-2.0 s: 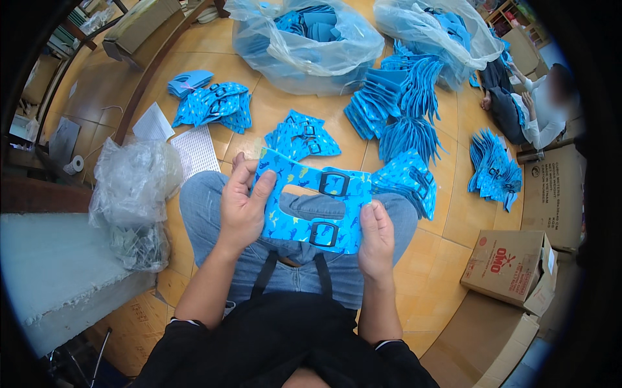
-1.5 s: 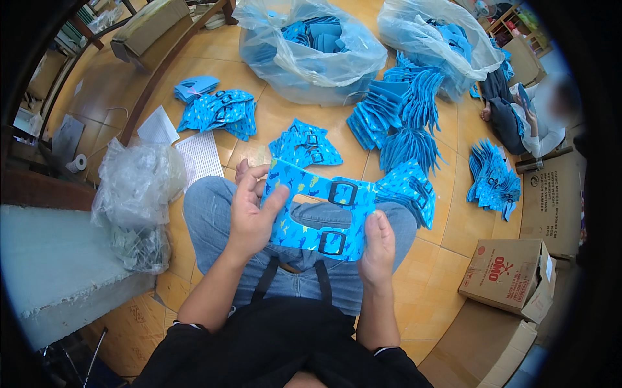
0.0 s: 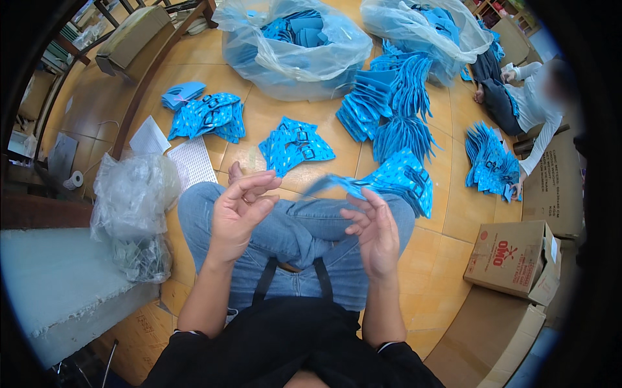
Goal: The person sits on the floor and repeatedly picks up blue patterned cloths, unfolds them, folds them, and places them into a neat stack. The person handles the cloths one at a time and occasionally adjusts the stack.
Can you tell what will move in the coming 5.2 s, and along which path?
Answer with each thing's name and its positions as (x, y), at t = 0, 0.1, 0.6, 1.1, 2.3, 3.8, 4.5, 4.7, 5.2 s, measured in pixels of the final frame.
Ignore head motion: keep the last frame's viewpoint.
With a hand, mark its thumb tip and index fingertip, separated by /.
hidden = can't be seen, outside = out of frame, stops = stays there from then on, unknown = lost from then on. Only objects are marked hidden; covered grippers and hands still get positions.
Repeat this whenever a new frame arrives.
blue patterned cloth piece with two black buckles: (340, 185) (353, 188) (337, 171) (329, 168) (309, 228) (402, 178) stops
blue patterned cloth piece with two black buckles: (296, 146) (296, 146) (296, 146) (296, 146) (296, 146) (296, 146) (296, 146) (296, 144) (309, 204)
left hand: (267, 201)/(268, 175) (270, 198)/(271, 177) (283, 196)/(283, 173) (275, 196)/(276, 176) (296, 215)/(276, 223) (295, 209)/(289, 188) (285, 168)/(270, 161) (289, 160)/(282, 157) (285, 201)/(273, 175)
right hand: (385, 207)/(363, 191) (377, 206)/(359, 199) (409, 213)/(393, 218) (382, 221)/(383, 209) (338, 220)/(358, 213) (425, 191)/(435, 187) (379, 188)/(383, 182) (379, 188)/(384, 181) (341, 203)/(352, 180)

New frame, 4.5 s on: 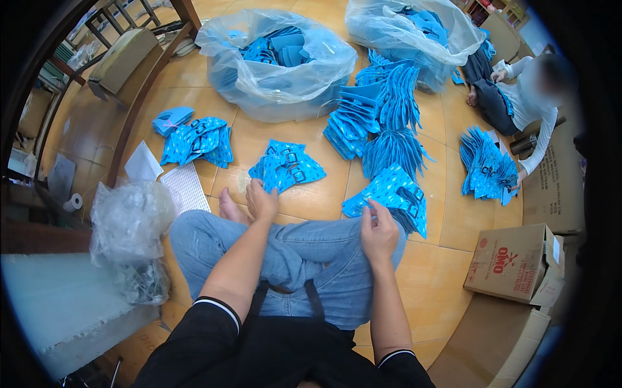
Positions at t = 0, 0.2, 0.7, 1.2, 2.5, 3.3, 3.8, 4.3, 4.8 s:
blue patterned cloth piece with two black buckles: (285, 168) (284, 166) (292, 231) (286, 248) (281, 261) (290, 274) (296, 271) (301, 267) (292, 246)
left hand: (275, 190)/(260, 183) (278, 182)/(271, 180) (268, 229)/(257, 203) (270, 243)/(250, 223) (265, 242)/(246, 202) (290, 265)/(286, 236) (294, 264)/(288, 240) (296, 259)/(285, 234) (271, 238)/(257, 230)
right hand: (367, 209)/(371, 202) (367, 208)/(372, 201) (325, 229)/(337, 204) (309, 249)/(333, 214) (308, 260)/(319, 232) (307, 265)/(314, 237) (307, 267)/(315, 229) (308, 263)/(317, 226) (325, 250)/(332, 230)

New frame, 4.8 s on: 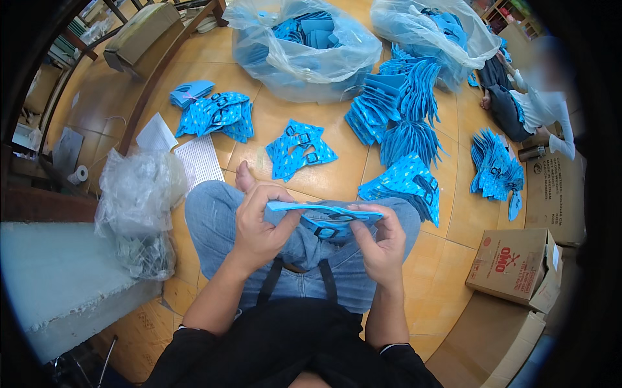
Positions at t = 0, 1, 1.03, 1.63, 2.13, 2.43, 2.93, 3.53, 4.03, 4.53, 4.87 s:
blue patterned cloth piece with two black buckles: (324, 215) (325, 210) (325, 210) (330, 238) (360, 209) (360, 210) (367, 210) (375, 199) (368, 200) (364, 229) (368, 213)
left hand: (300, 208)/(288, 198) (313, 219)/(290, 185) (323, 227)/(309, 191) (307, 207)/(323, 203) (326, 226)/(325, 208) (314, 216)/(328, 209) (312, 226)/(326, 218) (333, 252)/(333, 238) (331, 237)/(332, 217) (323, 229)/(325, 215) (328, 237)/(333, 216)
right hand: (353, 224)/(361, 204) (348, 234)/(346, 212) (346, 235)/(343, 213) (341, 234)/(328, 218) (374, 223)/(371, 198) (375, 221)/(370, 197) (376, 237)/(379, 210) (350, 252)/(360, 223) (346, 243)/(358, 214) (338, 243)/(350, 217) (342, 238)/(353, 212)

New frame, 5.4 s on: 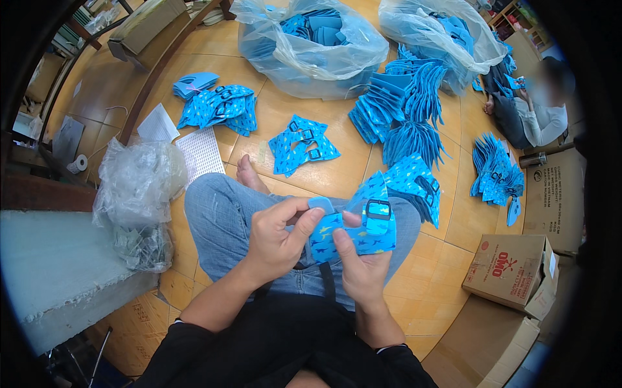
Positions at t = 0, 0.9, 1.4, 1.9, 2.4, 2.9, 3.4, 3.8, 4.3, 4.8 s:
blue patterned cloth piece with two black buckles: (358, 225) (357, 224) (357, 224) (364, 209) (370, 199) (334, 193) (413, 179) stops
left hand: (319, 212)/(317, 208) (316, 211)/(317, 206) (317, 213)/(318, 208) (320, 224)/(325, 209) (325, 236)/(326, 205) (285, 193)/(285, 185) (300, 180)/(299, 176) (289, 155)/(274, 135) (289, 152)/(285, 148) (296, 157)/(288, 152)
right hand: (339, 236)/(346, 215) (336, 236)/(345, 216) (337, 237)/(345, 215) (339, 238)/(352, 214) (347, 239)/(356, 216) (376, 218)/(379, 198) (440, 205)/(443, 203) (450, 202)/(454, 200) (411, 212)/(415, 203) (396, 206)/(389, 192)

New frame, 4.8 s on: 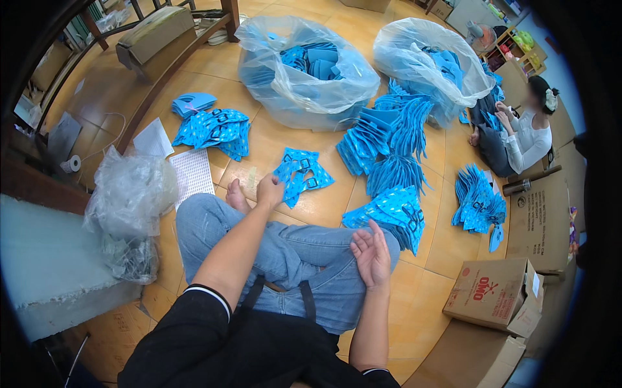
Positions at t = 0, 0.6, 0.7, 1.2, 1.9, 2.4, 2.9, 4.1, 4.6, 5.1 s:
blue patterned cloth piece with two black buckles: (303, 176) (310, 229) (297, 235) (298, 240) (322, 201) (316, 208) (321, 202) (415, 199) (399, 210) (399, 210)
blue patterned cloth piece with two black buckles: (300, 159) (300, 159) (300, 159) (300, 159) (300, 159) (300, 159) (300, 159) (300, 159) (291, 173) (293, 175)
left hand: (283, 185)/(276, 179) (272, 221)/(271, 214) (273, 221)/(266, 219) (275, 224)/(267, 225) (275, 223)/(275, 204) (263, 216)/(265, 211) (259, 217)/(263, 209) (283, 219)/(284, 207) (284, 190)/(262, 185) (294, 187)/(293, 181)
right hand: (377, 235)/(370, 222) (341, 244)/(347, 226) (338, 247)/(340, 240) (336, 253)/(341, 244) (374, 246)/(359, 225) (374, 248)/(354, 227) (358, 255)/(359, 224) (432, 238)/(437, 227) (434, 249)/(444, 248) (374, 238)/(380, 226)

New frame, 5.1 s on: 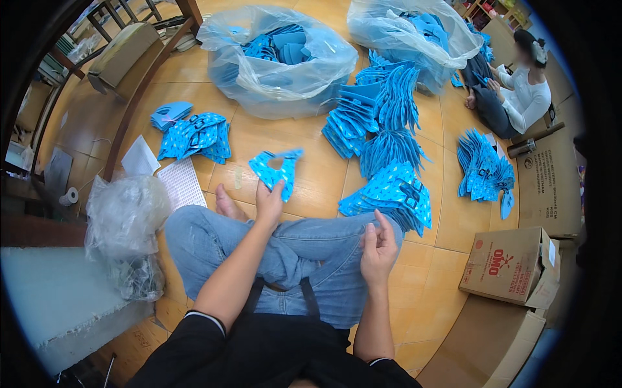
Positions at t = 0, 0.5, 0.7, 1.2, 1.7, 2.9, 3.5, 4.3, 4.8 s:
blue patterned cloth piece with two black buckles: (276, 171) (275, 257) (272, 268) (257, 273) (258, 263) (293, 232) (278, 215) (271, 216) (298, 206)
left hand: (282, 181)/(280, 175) (259, 236)/(262, 214) (273, 234)/(272, 221) (258, 220)/(263, 225) (249, 219)/(256, 219) (257, 227)/(256, 206) (245, 221)/(242, 214) (239, 221)/(238, 219) (257, 229)/(247, 212)
right hand: (370, 227)/(376, 212) (334, 232)/(343, 211) (325, 241)/(328, 219) (331, 242)/(320, 233) (332, 238)/(324, 238) (371, 227)/(371, 206) (386, 231)/(352, 207) (376, 232)/(346, 212) (349, 244)/(347, 216)

